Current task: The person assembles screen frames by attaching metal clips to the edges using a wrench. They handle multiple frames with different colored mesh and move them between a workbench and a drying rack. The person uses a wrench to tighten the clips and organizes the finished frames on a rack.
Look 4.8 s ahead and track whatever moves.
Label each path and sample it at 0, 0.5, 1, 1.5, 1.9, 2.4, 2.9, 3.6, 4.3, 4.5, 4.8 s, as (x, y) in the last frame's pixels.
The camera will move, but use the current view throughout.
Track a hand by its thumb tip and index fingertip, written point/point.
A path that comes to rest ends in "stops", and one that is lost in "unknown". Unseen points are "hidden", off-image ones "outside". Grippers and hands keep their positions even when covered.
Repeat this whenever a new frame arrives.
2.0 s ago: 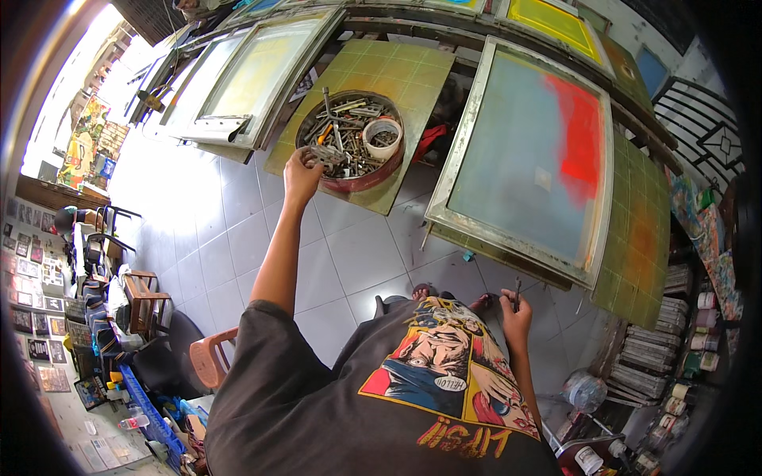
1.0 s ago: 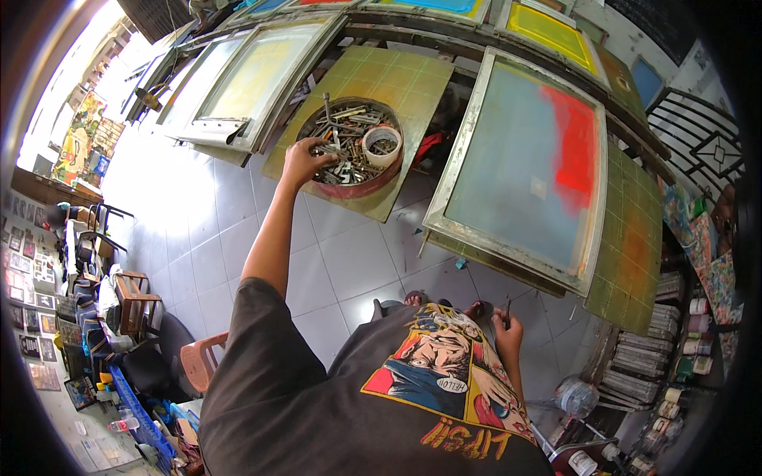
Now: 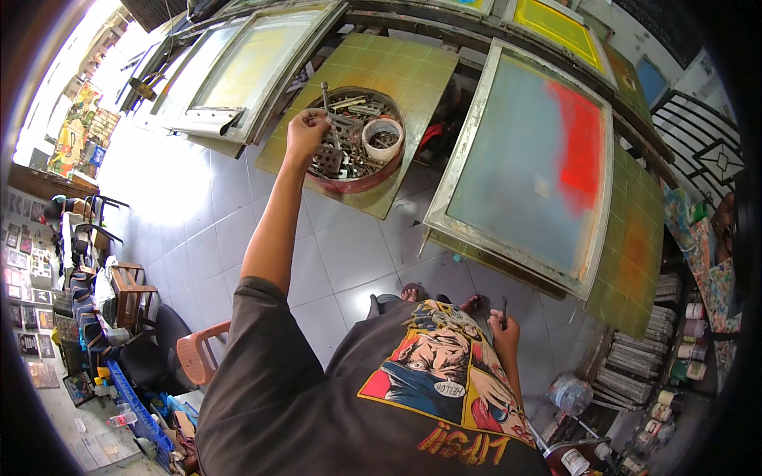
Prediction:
small steel wrench: (504, 313) (504, 312) (503, 313) (503, 309) (504, 318) (502, 313) (563, 344) (566, 320) (569, 321) (579, 327) (588, 332)
perforated metal bracket: (329, 159) (337, 163) (337, 163) (345, 158) stops
left hand: (327, 121)/(324, 118) (318, 159)/(316, 147) (312, 171)/(319, 144) (328, 154)/(319, 146) (316, 153)/(308, 149) (331, 157)/(327, 148) (398, 217)/(391, 204) (425, 201)/(413, 209) (422, 204)/(411, 197) (476, 250)/(479, 222) (511, 300)/(529, 286)
right hand: (492, 319)/(492, 314) (493, 318)/(494, 314) (492, 318)/(493, 313) (492, 317)/(493, 312) (494, 324)/(494, 319) (494, 318)/(494, 314) (557, 335)/(555, 335) (562, 317)/(558, 316) (564, 319)/(559, 316) (578, 330)/(574, 327) (583, 331)/(584, 328)

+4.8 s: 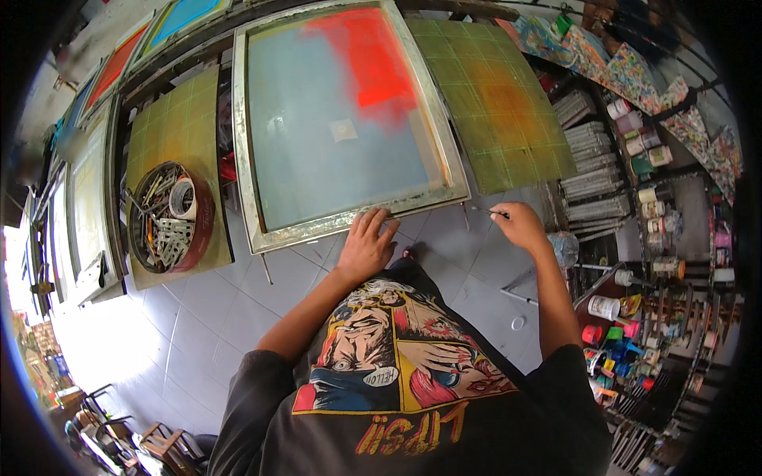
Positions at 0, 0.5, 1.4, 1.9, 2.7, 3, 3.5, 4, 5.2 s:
small steel wrench: (501, 214) (479, 202) (473, 198) (473, 208) (472, 224) (467, 224) (463, 227) hidden hidden
long metal bolt: (466, 217) (466, 217) (466, 217) (466, 217) (462, 215) (460, 219) (456, 220) (450, 221) (465, 222)
left hand: (392, 245)/(397, 221) (411, 240)/(403, 209) (418, 229)/(408, 206) (418, 224)/(410, 202) (408, 231)/(404, 206) (404, 232)/(402, 207) (398, 233)/(395, 209) (398, 234)/(395, 209) (362, 288)/(365, 245)
right hand: (494, 217)/(495, 213) (479, 207)/(476, 204) (478, 200)/(487, 199) (475, 212)/(478, 206) (466, 220)/(463, 229) (462, 229)/(461, 233) (459, 229)/(453, 236) (454, 234)/(446, 238) (362, 276)/(363, 263)

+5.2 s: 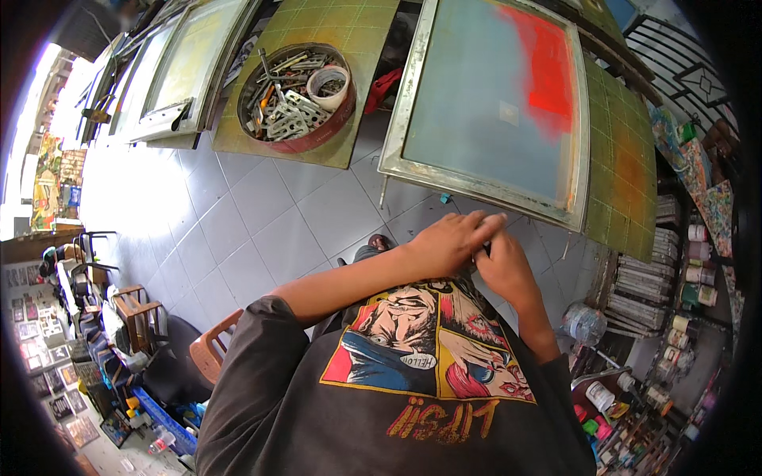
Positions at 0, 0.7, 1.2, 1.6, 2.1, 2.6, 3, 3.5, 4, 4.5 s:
small steel wrench: hidden (346, 172) (385, 192) (373, 186) (363, 180) (410, 205) (421, 208) (360, 177) (361, 181) (368, 179)
left hand: (471, 254)/(500, 217) (346, 157)/(350, 182) (414, 190)/(386, 196) (383, 169)/(378, 192) (358, 171)/(366, 192) (430, 203)/(407, 201) (438, 208)/(421, 204) (342, 166)/(355, 185) (339, 170)/(356, 190) (333, 164)/(355, 184)
right hand: (479, 243)/(483, 233) (458, 171)/(464, 160) (445, 177)/(451, 166) (443, 181)/(448, 170) (445, 181)/(450, 171) (443, 183)/(448, 172) (444, 183)/(449, 174) stops

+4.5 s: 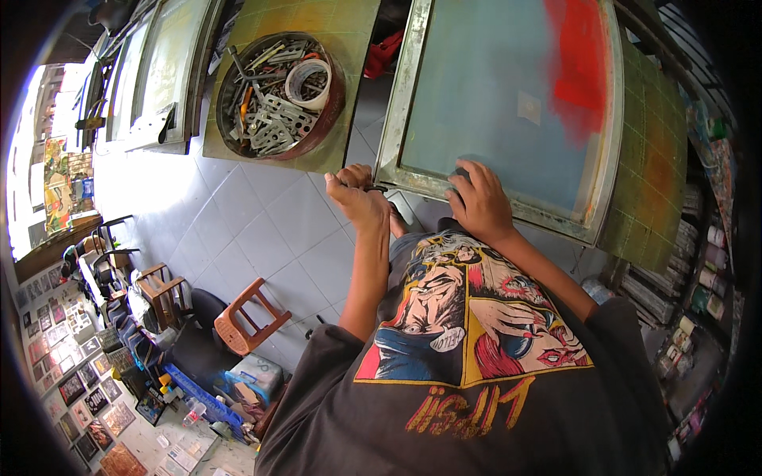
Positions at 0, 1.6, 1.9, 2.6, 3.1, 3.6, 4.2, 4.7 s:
small steel wrench: (363, 188) (376, 207) (368, 218) (358, 223) (370, 217) (383, 201) (338, 183) (326, 181)
long metal bolt: hidden (397, 187) (384, 189) (371, 188) (386, 182) (400, 173) (351, 154) (339, 152)
long metal bolt: (579, 261) (579, 261) (578, 243) (570, 245) (577, 243) (582, 231) (553, 212) (546, 203)
left hand: (324, 176)/(350, 194) (396, 200)/(397, 211) (377, 195)/(386, 206) (365, 197)/(374, 209) (382, 193)/(390, 204) (400, 185)/(401, 193) (354, 164)/(354, 172) (340, 158)/(338, 164)
right hand: (452, 194)/(458, 181) (557, 246)/(547, 241) (578, 248)/(562, 239) (568, 250)/(562, 249) (575, 249)/(568, 245) (579, 236)/(577, 236) (547, 213)/(542, 214) (542, 206)/(536, 207)

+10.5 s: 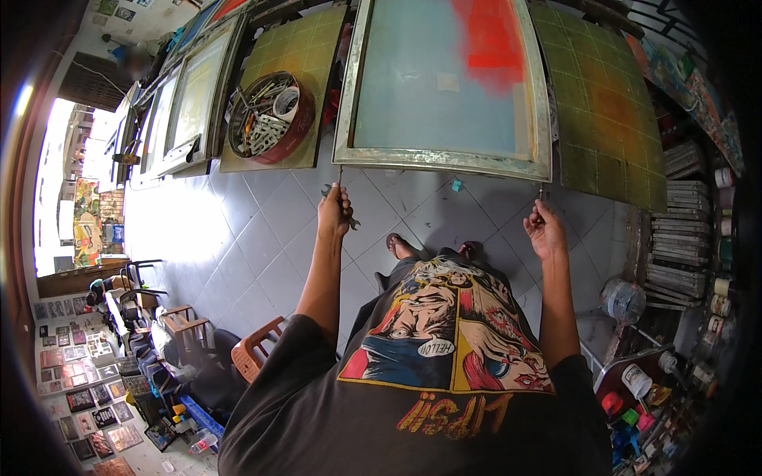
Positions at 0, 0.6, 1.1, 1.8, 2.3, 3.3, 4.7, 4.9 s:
small steel wrench: (342, 208) (342, 210) (378, 240) (325, 214) (272, 192) hidden hidden hidden
screen frame with red-stained blue mesh: (442, 74) (442, 74) (442, 74) (442, 74) (442, 74) (442, 74) (462, 76) (453, 70)
long metal bolt: (339, 177) (340, 180) (388, 214) hidden hidden hidden hidden hidden
long metal bolt: (541, 196) (539, 197) (497, 219) (345, 147) hidden hidden hidden hidden
left hand: (334, 184)/(342, 190) (335, 186)/(341, 193) (384, 219)/(387, 227) (332, 206)/(335, 215) (279, 185)/(282, 190) (271, 128)/(269, 122) (319, 132)/(301, 121) (345, 148)/(324, 133)
right hand: (542, 202)/(535, 201) (539, 202)/(538, 205) (497, 224)/(493, 226) (344, 151)/(337, 157) (312, 122)/(312, 123) (538, 156)/(535, 149) (573, 157)/(583, 153) (568, 156)/(578, 156)

